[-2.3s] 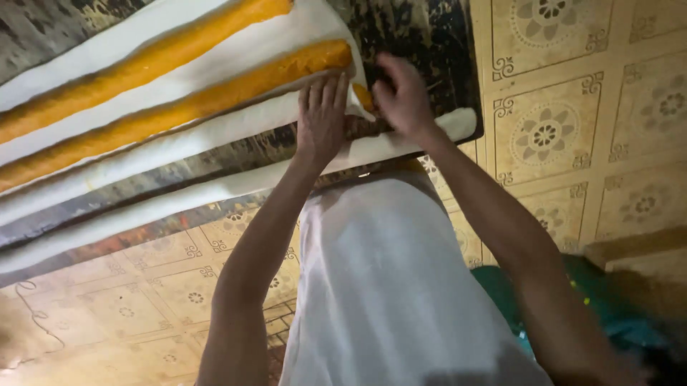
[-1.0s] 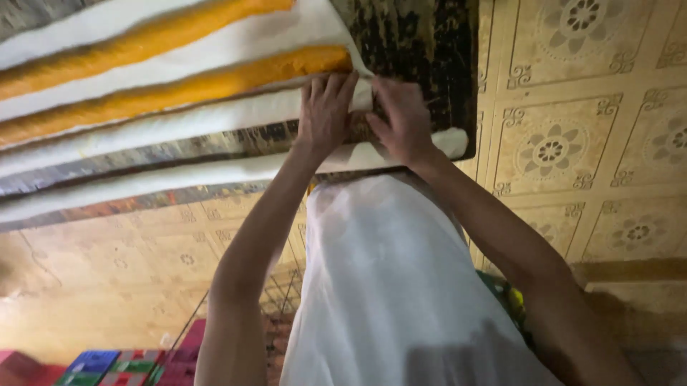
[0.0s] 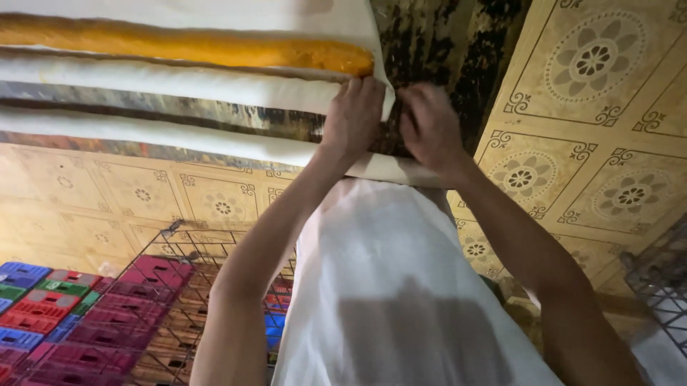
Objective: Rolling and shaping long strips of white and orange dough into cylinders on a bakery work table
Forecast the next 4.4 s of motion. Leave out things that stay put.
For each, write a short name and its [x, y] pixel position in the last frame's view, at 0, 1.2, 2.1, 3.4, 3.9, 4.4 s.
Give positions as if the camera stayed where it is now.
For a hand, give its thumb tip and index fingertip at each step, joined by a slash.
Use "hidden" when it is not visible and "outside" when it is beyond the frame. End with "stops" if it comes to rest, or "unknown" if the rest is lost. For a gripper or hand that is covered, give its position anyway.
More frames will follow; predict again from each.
blue-handled knife: hidden outside [58, 144] outside hidden hidden
long white dough roll: [161, 80] outside stops
left hand: [372, 103]/[375, 92] [223, 216]/[213, 201] [124, 239]/[123, 230] unknown
right hand: [406, 109]/[397, 87] [317, 62]/[333, 27] [0, 202]/outside outside outside outside

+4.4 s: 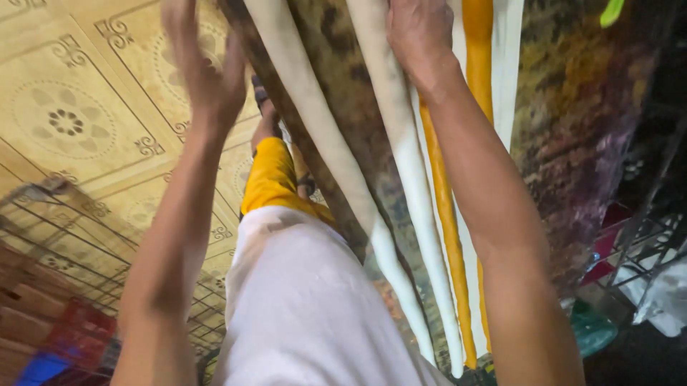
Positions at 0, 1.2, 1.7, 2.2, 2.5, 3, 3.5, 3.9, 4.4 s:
blue-handled knife: hidden [450, 273] [452, 294] [452, 312] [453, 329] [494, 313] [480, 330] [480, 330] hidden
long white dough roll: [406, 150] [406, 150] [406, 150] [406, 150] [406, 150] [406, 150] [448, 306] [457, 322] [456, 329]
right hand: [400, 7]/[400, 3] [454, 311]/[455, 301] [456, 330]/[458, 321] [462, 356]/[463, 346] [464, 371]/[464, 361] [493, 347]/[503, 345] [454, 351]/[461, 347] [441, 356]/[458, 350] [446, 371]/[453, 361]

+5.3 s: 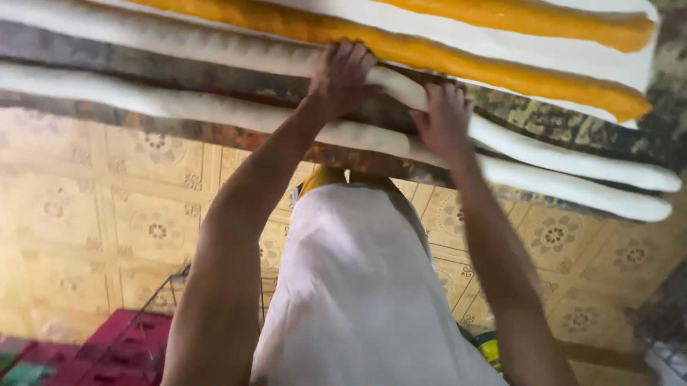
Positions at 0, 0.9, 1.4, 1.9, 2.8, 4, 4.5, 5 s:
long white dough roll: [311, 62] [180, 37] [136, 39] [72, 11] outside outside outside outside
left hand: [373, 92]/[367, 68] [201, 60]/[180, 18] [145, 78]/[127, 33] [55, 36]/outside outside outside outside outside
right hand: [413, 115]/[426, 95] [229, 73]/[245, 36] [205, 87]/[202, 41] [69, 40]/[74, 7] outside outside outside outside

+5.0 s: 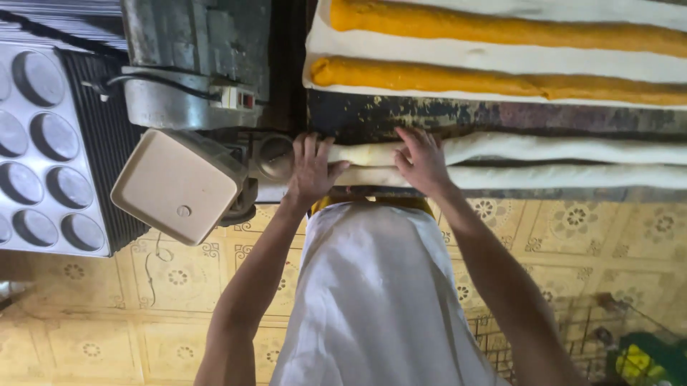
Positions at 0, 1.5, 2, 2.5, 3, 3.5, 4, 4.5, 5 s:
long white dough roll: [526, 147] [464, 172] stops
long orange dough strip: [521, 85] [517, 74] [518, 77] [510, 73] [503, 77] [511, 79] [527, 82] [565, 83] [572, 86]
flat white dough sheet: [526, 59] [509, 49] [513, 54] [501, 52] [492, 54] [499, 58] [513, 58] [551, 59] [558, 63]
left hand: [348, 164]/[332, 136] [315, 74]/[310, 41] [328, 58]/[326, 30] [342, 70]/[334, 34] [348, 65]/[347, 27] [358, 75]/[368, 36] [396, 82]/[399, 36] [417, 80]/[419, 44] [450, 90]/[453, 48]
right hand: [392, 153]/[390, 127] [329, 77]/[331, 56] [336, 63]/[333, 51] [361, 55]/[346, 36] [372, 54]/[373, 24] [395, 71]/[389, 46] [428, 63]/[413, 54] [453, 67]/[461, 36] [470, 82]/[467, 57]

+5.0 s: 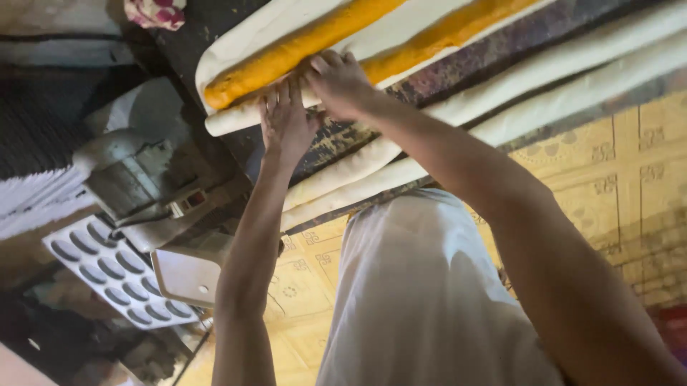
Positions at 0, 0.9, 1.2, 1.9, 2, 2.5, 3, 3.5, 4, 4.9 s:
long orange dough strip: [451, 30] outside outside outside outside outside outside outside outside outside
flat white dough sheet: [419, 17] outside outside outside outside outside outside outside outside outside
left hand: [323, 112]/[297, 78] [371, 84]/[351, 43] [400, 73]/[374, 30] [404, 65]/[404, 18] [405, 61]/[407, 13] [461, 28]/[447, 2] [473, 31]/outside [490, 17]/outside outside outside
right hand: [329, 100]/[311, 80] [380, 62]/[363, 56] [413, 52]/[392, 43] [429, 51]/[411, 12] [440, 30]/[412, 11] [481, 16]/outside [491, 12]/outside outside outside outside

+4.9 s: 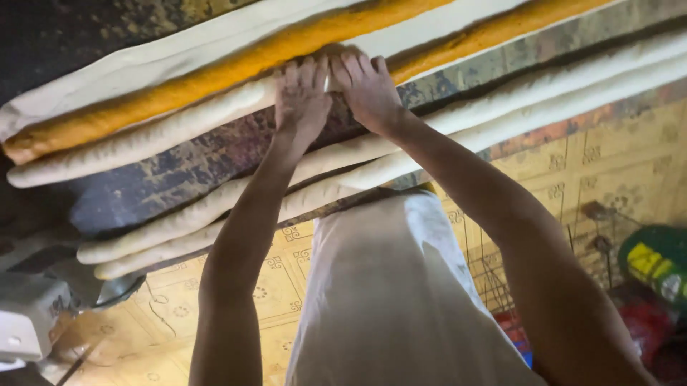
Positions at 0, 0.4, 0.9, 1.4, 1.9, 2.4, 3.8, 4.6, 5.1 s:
long orange dough strip: [429, 58] [452, 55] [489, 41] [516, 27] [529, 26] [567, 13] outside outside outside
flat white dough sheet: [419, 34] [444, 29] [487, 15] [497, 4] outside outside outside outside outside
left hand: [335, 98]/[323, 61] [352, 91]/[345, 53] [394, 83]/[374, 43] [401, 81]/[396, 38] [428, 67]/[418, 30] [464, 59]/[448, 15] [534, 27]/outside [570, 22]/outside outside
right hand: [355, 99]/[334, 60] [371, 87]/[359, 53] [400, 78]/[389, 49] [419, 63]/[409, 50] [449, 59]/[434, 24] [470, 52]/[471, 21] outside [584, 4]/outside [624, 6]/outside

